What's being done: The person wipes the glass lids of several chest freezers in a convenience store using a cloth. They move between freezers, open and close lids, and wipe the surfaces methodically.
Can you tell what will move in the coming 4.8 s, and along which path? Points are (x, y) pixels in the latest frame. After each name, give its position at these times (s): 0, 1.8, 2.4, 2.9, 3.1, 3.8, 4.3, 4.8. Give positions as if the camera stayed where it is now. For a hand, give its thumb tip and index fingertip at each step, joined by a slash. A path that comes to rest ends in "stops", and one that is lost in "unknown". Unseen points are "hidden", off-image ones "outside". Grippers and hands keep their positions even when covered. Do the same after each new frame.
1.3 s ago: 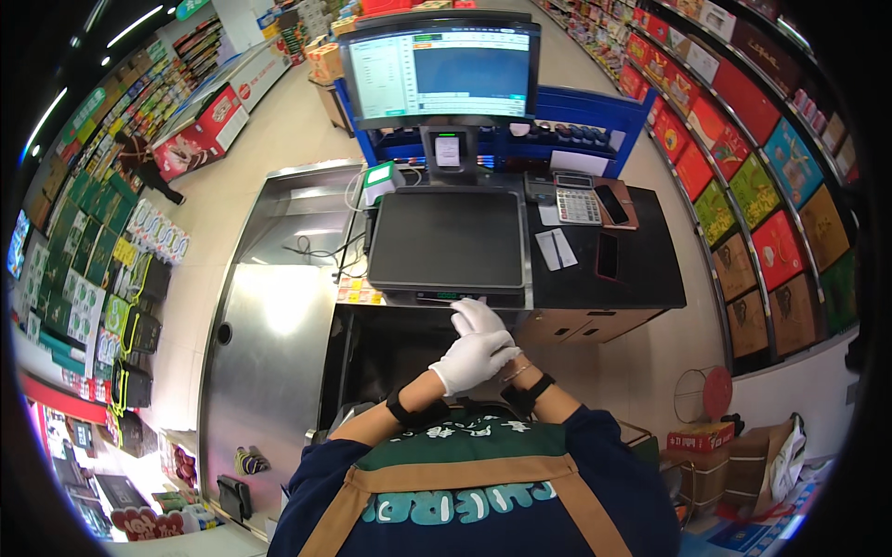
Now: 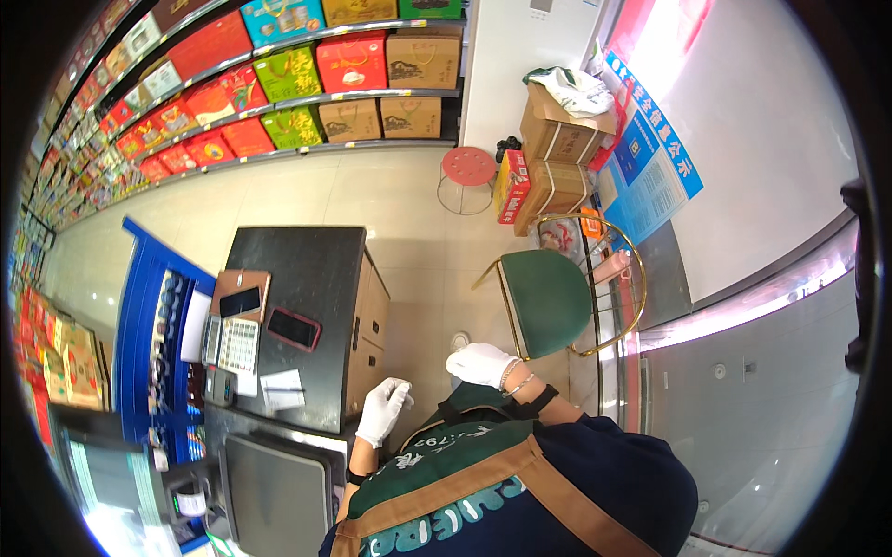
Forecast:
white tote bag with green handles: (574, 92) (570, 79) (577, 87) (588, 102) (587, 102) (509, 37) (360, 57) (263, 128)
left hand: (404, 386)/(409, 390) (517, 79)/(516, 87) (562, 75)/(562, 75) (560, 115)/(562, 115) (561, 120)/(564, 120) (517, 64)/(496, 56) (378, 82)/(360, 87) (274, 146)/(265, 148)
right hand: (452, 368)/(459, 371) (577, 110)/(584, 110) (583, 130)/(583, 133) (598, 137)/(594, 131) (594, 123)/(588, 130) (502, 72)/(500, 69) (381, 92)/(370, 94) (307, 87)/(306, 97)

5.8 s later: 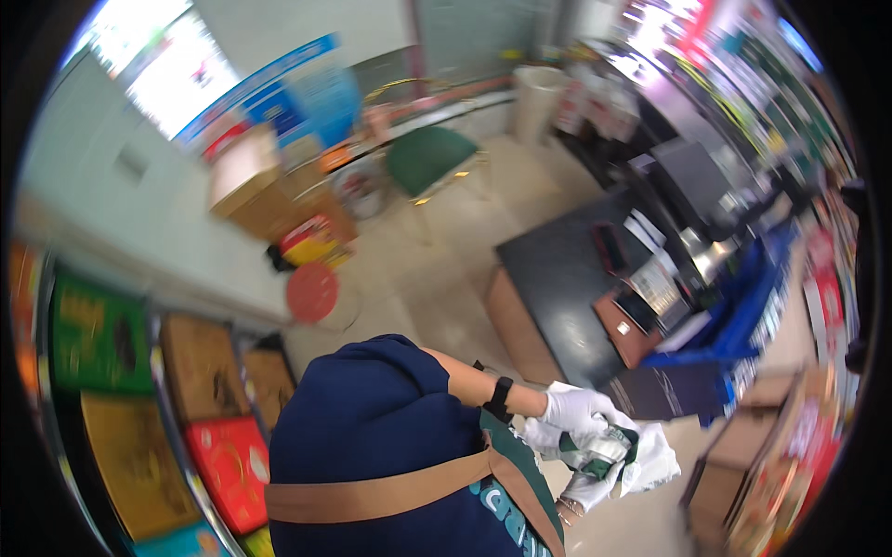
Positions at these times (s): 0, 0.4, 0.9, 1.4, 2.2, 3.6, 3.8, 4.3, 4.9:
white tote bag with green handles: (606, 443) (546, 378) (491, 315) (465, 290) (423, 249) (482, 310) (499, 335) (574, 371) (673, 387)
left hand: (600, 428)/(611, 426) (375, 299)/(381, 295) (268, 225)/(274, 219) (246, 191)/(260, 205) (233, 192)/(244, 199) (365, 302)/(365, 298) (434, 279)/(440, 270) (544, 376)/(586, 365) (655, 380)/(673, 377)
right hand: (621, 461)/(617, 445) (580, 381)/(570, 368) (524, 317)/(517, 307) unknown

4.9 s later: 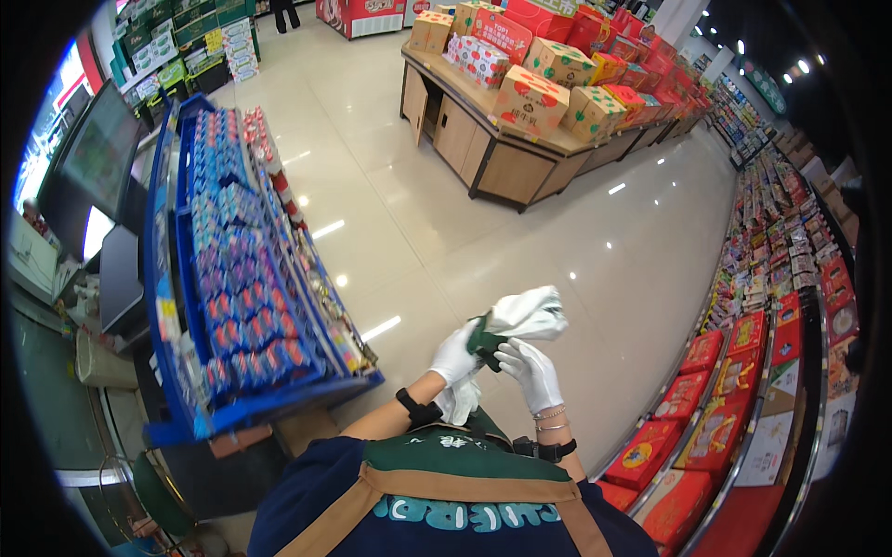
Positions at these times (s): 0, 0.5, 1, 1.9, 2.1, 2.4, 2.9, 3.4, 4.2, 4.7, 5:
white tote bag with green handles: (495, 334) (384, 208) (365, 145) (384, 118) (391, 119) (410, 122) (424, 124) (445, 113) hidden hidden hidden
left hand: (475, 351)/(479, 321) (375, 227)/(364, 207) (360, 151)/(349, 141) (379, 123)/(371, 120) (389, 121)/(385, 121) (405, 125)/(404, 125) (421, 123)/(416, 125) (440, 102)/(435, 103) (385, 128)/(384, 133) (360, 165)/(359, 174) (362, 149)/(360, 157)
right hand: (524, 348)/(511, 342) (501, 168)/(492, 171) (473, 88)/(466, 92) (428, 104)/(431, 108) (425, 108)/(430, 111) (405, 104)/(407, 103) (410, 105)/(413, 107) (396, 102)/(398, 106) (430, 111)/(435, 115) (439, 119)/(445, 125) (426, 113)/(429, 117)

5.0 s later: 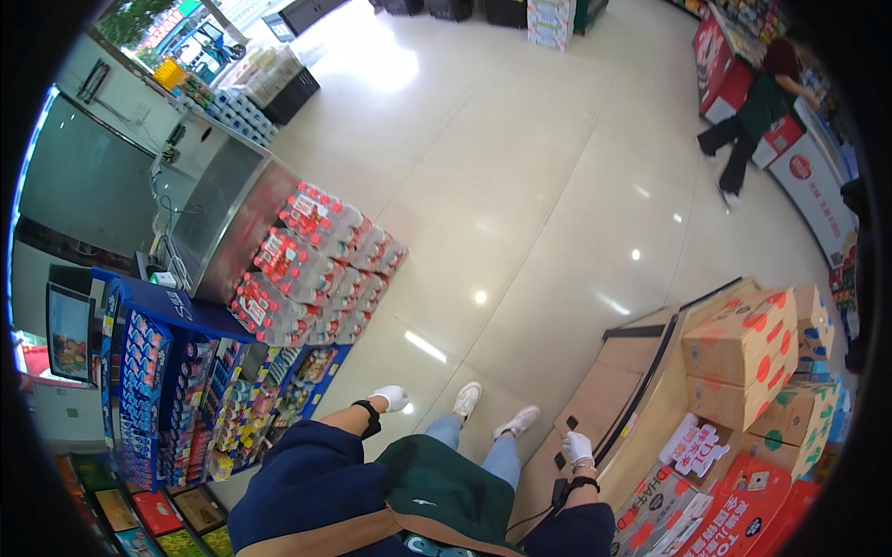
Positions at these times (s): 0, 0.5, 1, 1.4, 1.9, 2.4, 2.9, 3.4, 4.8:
left hand: (408, 401)/(406, 399) (414, 380)/(412, 376) (436, 340)/(428, 340) (522, 235)/(514, 239) (514, 189)/(505, 194) (622, 116)/(617, 120) (744, 99)/(742, 105) (793, 74)/(803, 97) outside
right hand: (565, 432)/(562, 436) (599, 415)/(607, 406) (664, 343)/(656, 348) (721, 226)/(714, 240) (721, 136)/(719, 151) (749, 138)/(745, 148) (775, 120)/(773, 125) (798, 112)/(793, 110) outside

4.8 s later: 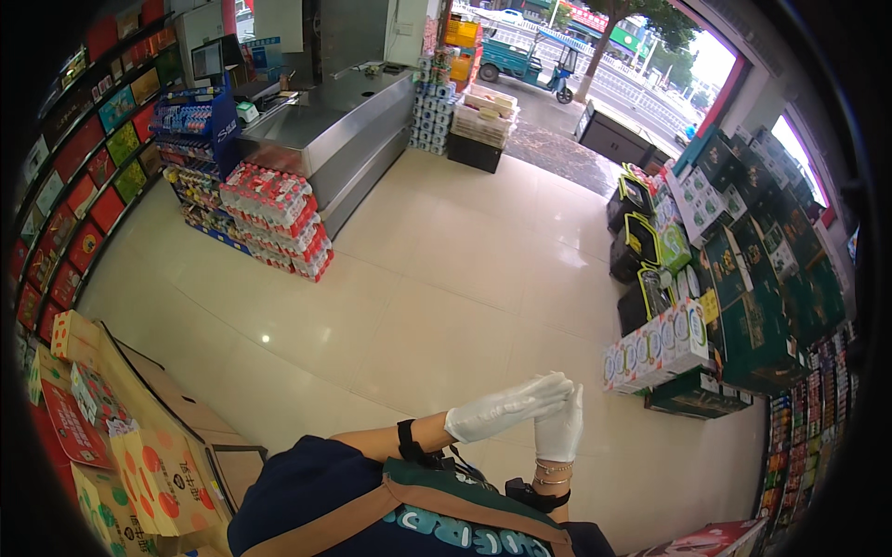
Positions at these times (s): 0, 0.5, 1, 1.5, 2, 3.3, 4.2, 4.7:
pair of white gloves: hidden hidden hidden hidden (446, 75) (366, 73) (368, 86) (370, 83)
left hand: (535, 402)/(561, 377) (528, 226)/(542, 221) (492, 145)/(500, 141) (461, 109)/(471, 111) (434, 73)/(438, 75) (350, 75)/(353, 74) (355, 85)/(358, 84) (356, 81)/(361, 81)
right hand: (576, 388)/(555, 380) (552, 224)/(539, 223) (503, 140)/(494, 142) (488, 109)/(483, 111) (448, 72)/(439, 71) (383, 70)/(380, 73) (395, 65)/(394, 65) (396, 61)/(392, 60)

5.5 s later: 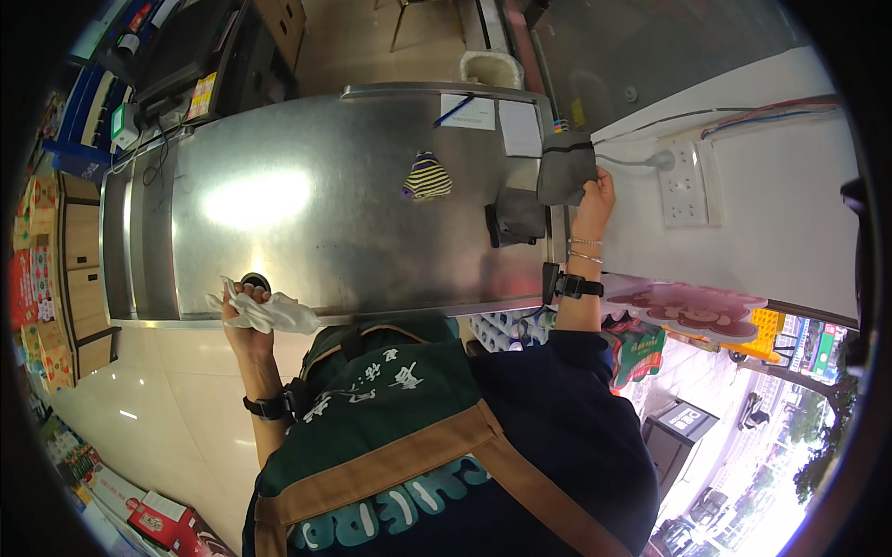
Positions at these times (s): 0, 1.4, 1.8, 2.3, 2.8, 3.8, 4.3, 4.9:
gray cleaning cloth: (566, 167) (534, 178) (534, 178) (534, 178) hidden hidden hidden hidden
gray cleaning cloth: (516, 217) (508, 212) (503, 218) (286, 296) (170, 381) (90, 342) (163, 333) (138, 299)
pair of white gloves: (268, 311) (273, 309) (270, 333) (207, 406) (192, 467) (97, 426) (46, 330) (39, 235)
left hand: (223, 286)/(238, 292) (231, 284)/(245, 290) (223, 311)/(237, 315) (177, 401)/(185, 400) (179, 475)/(182, 473) (90, 429)/(91, 426) (38, 324)/(40, 325) (33, 224)/(35, 226)
right hand: (585, 181)/(587, 169) (503, 218)/(509, 208) (530, 194)/(517, 184) (257, 249)/(269, 271) (133, 381)/(145, 386) (77, 343)/(84, 340) (145, 318)/(157, 318) (124, 283)/(131, 285)

